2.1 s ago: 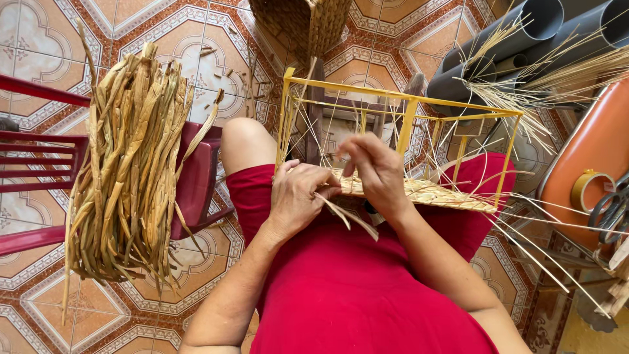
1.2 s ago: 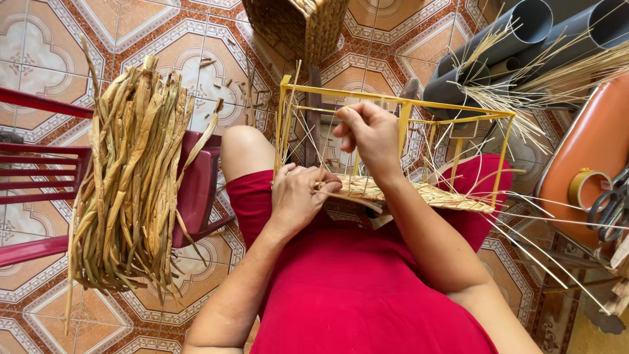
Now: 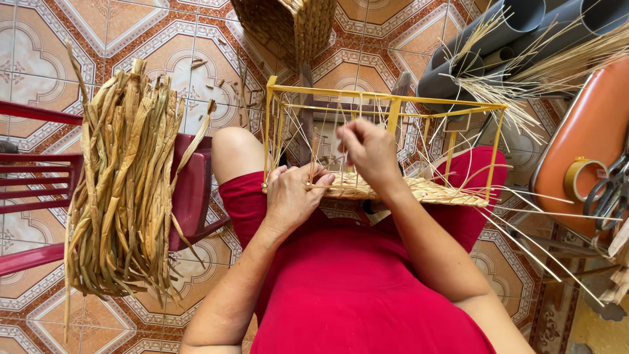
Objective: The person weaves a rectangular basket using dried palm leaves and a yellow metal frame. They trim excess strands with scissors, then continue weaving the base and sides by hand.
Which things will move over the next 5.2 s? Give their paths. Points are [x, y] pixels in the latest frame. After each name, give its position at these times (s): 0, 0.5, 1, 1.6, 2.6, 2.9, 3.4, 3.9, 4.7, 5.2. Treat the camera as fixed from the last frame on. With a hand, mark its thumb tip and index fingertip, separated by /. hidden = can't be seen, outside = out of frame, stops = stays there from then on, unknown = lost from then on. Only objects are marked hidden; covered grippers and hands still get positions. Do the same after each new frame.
left hand: [333, 176]/[324, 177] [341, 191]/[337, 183] [338, 187]/[341, 186] [345, 182]/[340, 179] [339, 160]/[339, 162] [334, 173]/[329, 170] [325, 193]/[320, 187] [323, 178]/[316, 177] [352, 208]/[356, 193] [355, 188]/[354, 173]
right hand: [342, 129]/[339, 136] [357, 109]/[346, 120] [377, 183]/[368, 179] [369, 118]/[371, 92] [333, 139]/[332, 132] [331, 138]/[332, 137] [330, 188]/[331, 187] [340, 183]/[336, 172] [361, 144]/[360, 130] [360, 130]/[362, 123]

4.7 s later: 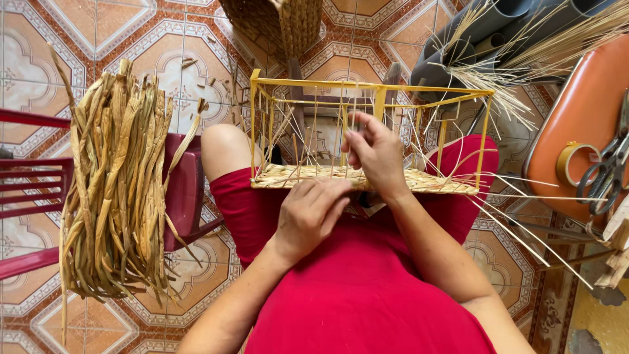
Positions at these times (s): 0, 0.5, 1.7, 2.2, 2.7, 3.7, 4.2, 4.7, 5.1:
yellow metal basket frame with partly woven side: [370, 138] [371, 136] [365, 135] [363, 133] [365, 131] [360, 134] [356, 138] [363, 131] [365, 130]
left hand: [343, 202]/[344, 186] [347, 181]/[344, 166] [342, 162]/[341, 160] [354, 180]/[347, 179] [354, 180]/[351, 179] [357, 146]/[352, 145] [375, 221]/[381, 199] [372, 181]/[373, 181] [372, 180]/[373, 179]
right hand: [350, 136]/[349, 122] [348, 122]/[350, 115] [351, 173]/[353, 165] [361, 95]/[357, 114] [382, 144]/[374, 145] [376, 169]/[385, 164] [381, 112]/[376, 122] [404, 163]/[395, 159] [405, 166]/[396, 162]

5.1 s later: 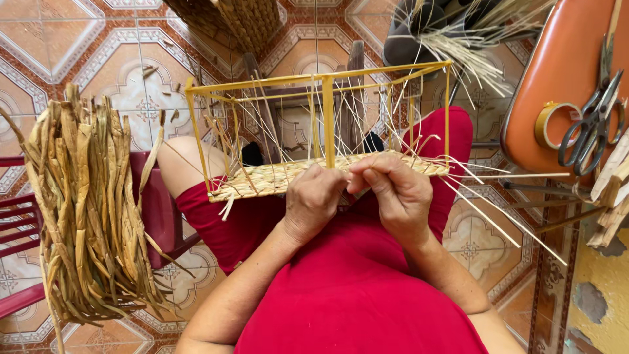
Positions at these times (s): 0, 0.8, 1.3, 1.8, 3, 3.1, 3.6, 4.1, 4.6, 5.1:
yellow metal basket frame with partly woven side: [325, 131] [321, 133] [321, 134] [322, 134] [318, 130] [318, 132] [320, 129] [314, 136] [316, 132] [310, 134]
left hand: [344, 179]/[344, 178] [341, 180]/[336, 175] [345, 172]/[340, 158] [356, 180]/[356, 172] [372, 177]/[366, 172] [370, 177]/[367, 174] [371, 182]/[369, 179] [365, 171]/[358, 174] [369, 156]/[363, 158] [376, 172]/[368, 161]
right hand: [368, 165]/[358, 161] [353, 165]/[350, 161] [349, 128]/[352, 103] [361, 152]/[356, 142] [382, 147]/[381, 145] [387, 160]/[387, 158] [381, 165]/[384, 159] [360, 109]/[366, 96] [400, 182]/[399, 171] [372, 106]/[368, 111]

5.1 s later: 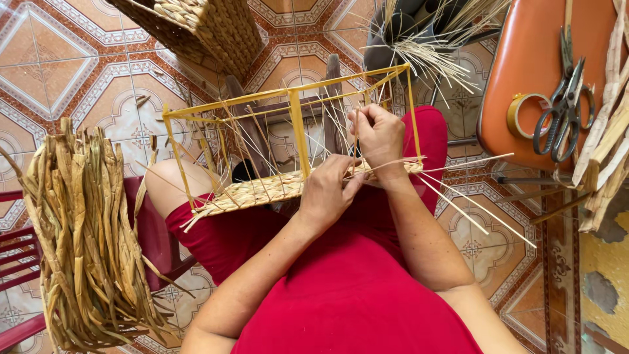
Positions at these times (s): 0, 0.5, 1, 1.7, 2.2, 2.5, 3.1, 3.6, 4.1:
left hand: [364, 173]/[355, 163] [368, 174]/[359, 175] [363, 152]/[361, 155] [378, 175]/[371, 168] [362, 132]/[367, 140] [360, 139]/[365, 147] [388, 167]/[381, 158] [372, 143]/[378, 150] [375, 149]/[374, 153]
right hand: [355, 110]/[352, 115] [356, 89]/[351, 96] [396, 147]/[396, 140] [367, 95]/[364, 108] [430, 213]/[422, 198] [386, 129]/[381, 125] [379, 105]/[373, 95] [405, 149]/[405, 143] [385, 108]/[385, 101]

